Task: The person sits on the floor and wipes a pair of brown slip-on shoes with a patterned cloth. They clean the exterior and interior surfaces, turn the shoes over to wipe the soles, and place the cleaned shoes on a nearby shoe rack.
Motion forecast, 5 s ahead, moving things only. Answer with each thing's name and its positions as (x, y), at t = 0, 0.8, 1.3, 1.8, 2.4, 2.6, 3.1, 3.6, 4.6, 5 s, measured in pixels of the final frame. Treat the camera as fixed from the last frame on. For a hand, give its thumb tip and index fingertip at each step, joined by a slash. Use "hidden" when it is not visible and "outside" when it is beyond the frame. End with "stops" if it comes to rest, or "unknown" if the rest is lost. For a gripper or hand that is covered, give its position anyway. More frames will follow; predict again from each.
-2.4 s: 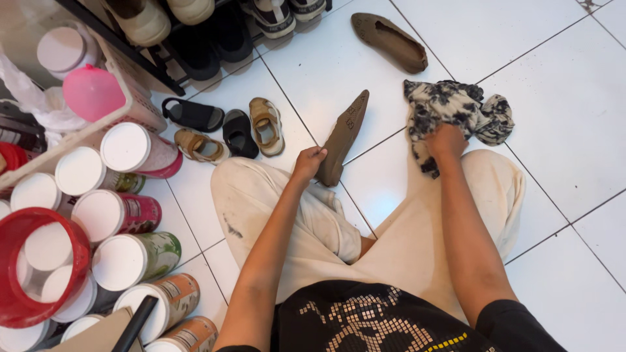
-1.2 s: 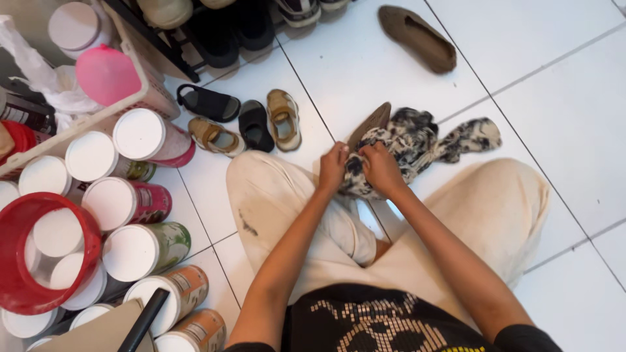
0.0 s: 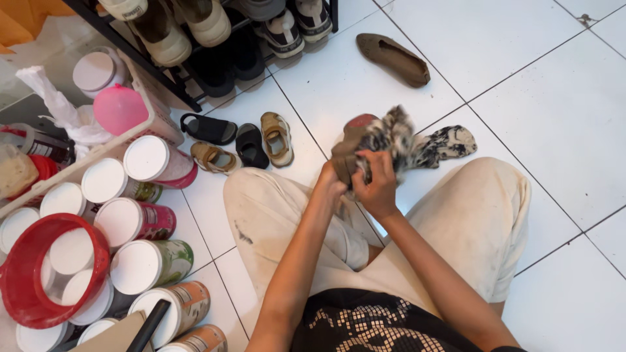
brown pointed slip-on shoe: (350, 149) (348, 151) (336, 166) (344, 162) (338, 154) (337, 150) (332, 145) (335, 146) (348, 136) (348, 128)
black and cream patterned cloth: (397, 145) (459, 141) (451, 145) (449, 150) (393, 128) (440, 127) (474, 136) stops
left hand: (346, 149)/(353, 147) (339, 162)/(348, 155) (301, 149)/(306, 148) (333, 174)/(326, 160) (328, 170)/(327, 153) (327, 161)/(323, 153) (326, 159)/(320, 165) (333, 162)/(330, 169) (345, 174)/(338, 160) (342, 172)/(337, 165)
right hand: (367, 168)/(369, 152) (482, 126)/(484, 123) (403, 144)/(414, 134) (419, 149)/(427, 141) (359, 136)/(359, 123) (411, 136)/(411, 129) (358, 160)/(362, 160) (341, 169)/(349, 169) (350, 169)/(351, 164) (348, 172)/(349, 169)

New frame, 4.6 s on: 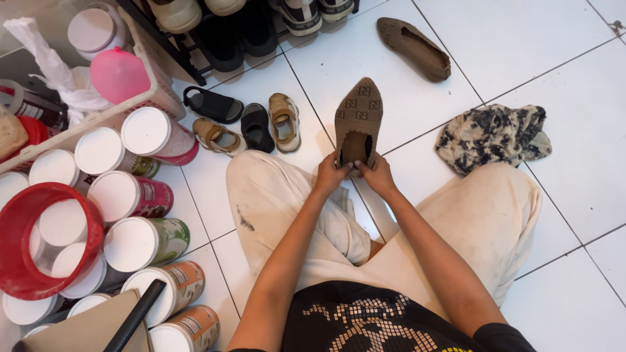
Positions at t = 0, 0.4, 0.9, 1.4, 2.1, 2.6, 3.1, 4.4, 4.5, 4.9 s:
brown pointed slip-on shoe: (358, 127) (358, 119) (350, 128) (358, 116) (371, 139) (378, 133) (371, 124) (363, 146) (362, 147) (363, 142)
black and cream patterned cloth: (491, 137) (491, 137) (487, 131) (469, 141) stops
left hand: (351, 165)/(345, 151) (349, 164)/(343, 156) (336, 154)/(334, 162) (374, 147)/(366, 130) (352, 150)/(354, 142) (362, 134)/(364, 130) (364, 144)/(365, 138) (355, 151)/(354, 147) (354, 153)/(353, 149) (357, 156)/(364, 150)
right hand: (357, 162)/(358, 157) (354, 164)/(355, 161) (436, 147)/(449, 145) (411, 148)/(420, 148) (389, 130)/(381, 126) (396, 126)/(389, 117) (392, 129)/(390, 126) (373, 153)/(385, 138) (374, 154)/(386, 139) (413, 138)/(410, 132)

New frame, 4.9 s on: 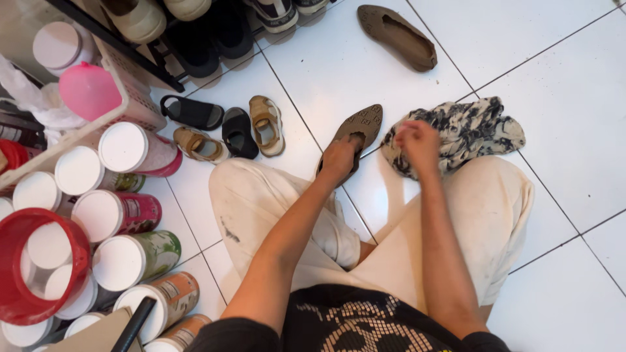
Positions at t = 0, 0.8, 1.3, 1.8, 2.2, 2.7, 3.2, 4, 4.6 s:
brown pointed slip-on shoe: (354, 139) (345, 125) (335, 125) (332, 122) (352, 139) (346, 144) (346, 144) (362, 139) (361, 145)
black and cream patterned cloth: (460, 135) (461, 142) (393, 146) (390, 143) (404, 153) (438, 128) (430, 129) (398, 121) (401, 143)
left hand: (349, 153)/(355, 146) (345, 146)/(337, 146) (327, 156)/(322, 131) (332, 162)/(326, 140) (340, 158)/(332, 146) outside (387, 242)/(406, 222) (343, 113)/(357, 97) (342, 116)/(350, 96)
right hand: (405, 132)/(402, 126) (387, 131)/(399, 127) (343, 154)/(350, 144) (337, 132)/(347, 134) (389, 149)/(392, 152) (394, 129)/(404, 118) (418, 128)/(426, 126) (362, 137)/(354, 125) (431, 120)/(426, 131)

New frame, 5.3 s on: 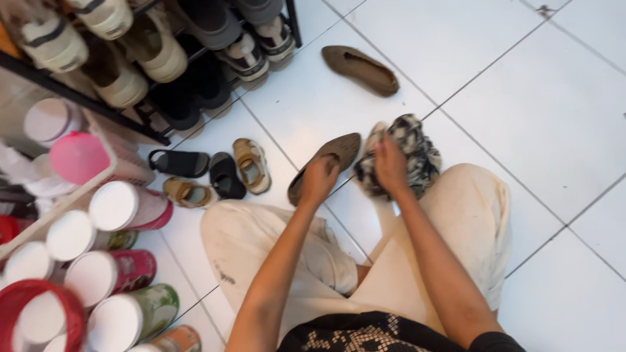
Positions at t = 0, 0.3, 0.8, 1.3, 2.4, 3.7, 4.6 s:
brown pointed slip-on shoe: (328, 163) (321, 166) (321, 168) (331, 160) (347, 169) (324, 160) (250, 133)
black and cream patterned cloth: (405, 156) (390, 165) (397, 156) (416, 159) (393, 185) (386, 217) (344, 203)
left hand: (337, 166)/(334, 160) (328, 188)/(335, 179) (328, 185)/(337, 177) (335, 179)/(339, 169) (316, 179)/(318, 181) (334, 206)/(325, 193) (261, 188)/(251, 183)
right hand: (376, 142)/(384, 131) (331, 167)/(333, 155) (346, 137)/(350, 141) (374, 140)/(378, 142) (339, 192)/(336, 188) (346, 228)/(343, 221) (336, 196)/(330, 181)

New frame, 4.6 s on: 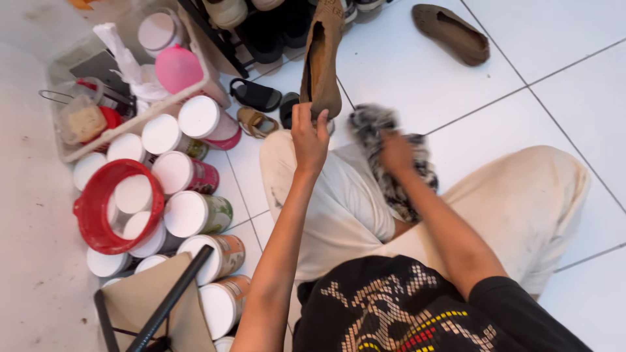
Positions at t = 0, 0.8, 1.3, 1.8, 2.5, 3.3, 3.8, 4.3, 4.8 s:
brown pointed slip-on shoe: (323, 59) (301, 9) (303, 1) (326, 20) (347, 45) (378, 49) (382, 52) (383, 51) (379, 46)
brown pointed slip-on shoe: (451, 34) (451, 34) (451, 34) (451, 34) (451, 34) (451, 34) (451, 34) (451, 34) (453, 10)
black and cream patterned cloth: (393, 156) (377, 82) (350, 98) (418, 84) (386, 121) (433, 144) outside outside (477, 113)
small tan sandal: (313, 105) (313, 105) (294, 86) stops
left hand: (325, 111)/(316, 105) (319, 85)/(310, 81) (321, 79)/(313, 76) (336, 85)/(329, 81) (345, 88)/(337, 85) (376, 110)/(371, 102) (392, 106)/(385, 98) (398, 101)/(392, 85) (472, 35)/(480, 26)
right hand: (387, 148)/(384, 132) (368, 80)/(377, 75) (322, 99)/(327, 95) (431, 78)/(451, 62) (366, 139)/(367, 113) (443, 169)/(437, 155) outside outside (425, 141)/(419, 120)

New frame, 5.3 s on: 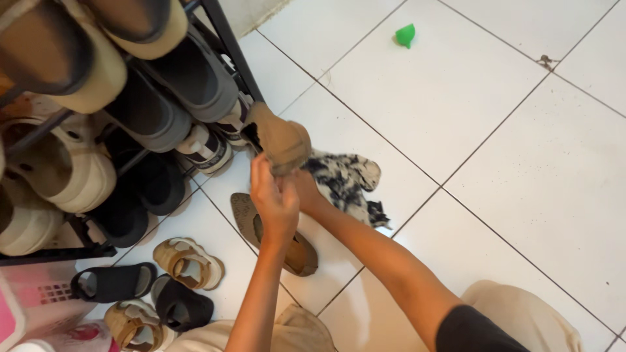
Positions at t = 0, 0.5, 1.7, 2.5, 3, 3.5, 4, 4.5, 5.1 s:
brown pointed slip-on shoe: (279, 240) (279, 240) (279, 240) (298, 281) (310, 290) (215, 287) (255, 310) (252, 285) (105, 235)
brown pointed slip-on shoe: (278, 137) (321, 178) (336, 195) stops
black and cream patterned cloth: (342, 186) (457, 194) (567, 62) (481, 198) (473, 196) stops
left hand: (286, 173)/(282, 158) (336, 219)/(345, 208) (347, 243)/(339, 223) (337, 287)/(324, 284) (325, 279)/(326, 279) (242, 294)/(239, 271) (222, 249)/(235, 247) (215, 246)/(227, 244) (146, 233)/(136, 235)
right hand: (281, 189)/(279, 180) (442, 199)/(447, 178) outside (451, 240)/(459, 239) (336, 301)/(351, 290) (289, 286)/(287, 267) (305, 283)/(302, 284) (302, 279)/(304, 261) (178, 216)/(174, 216)

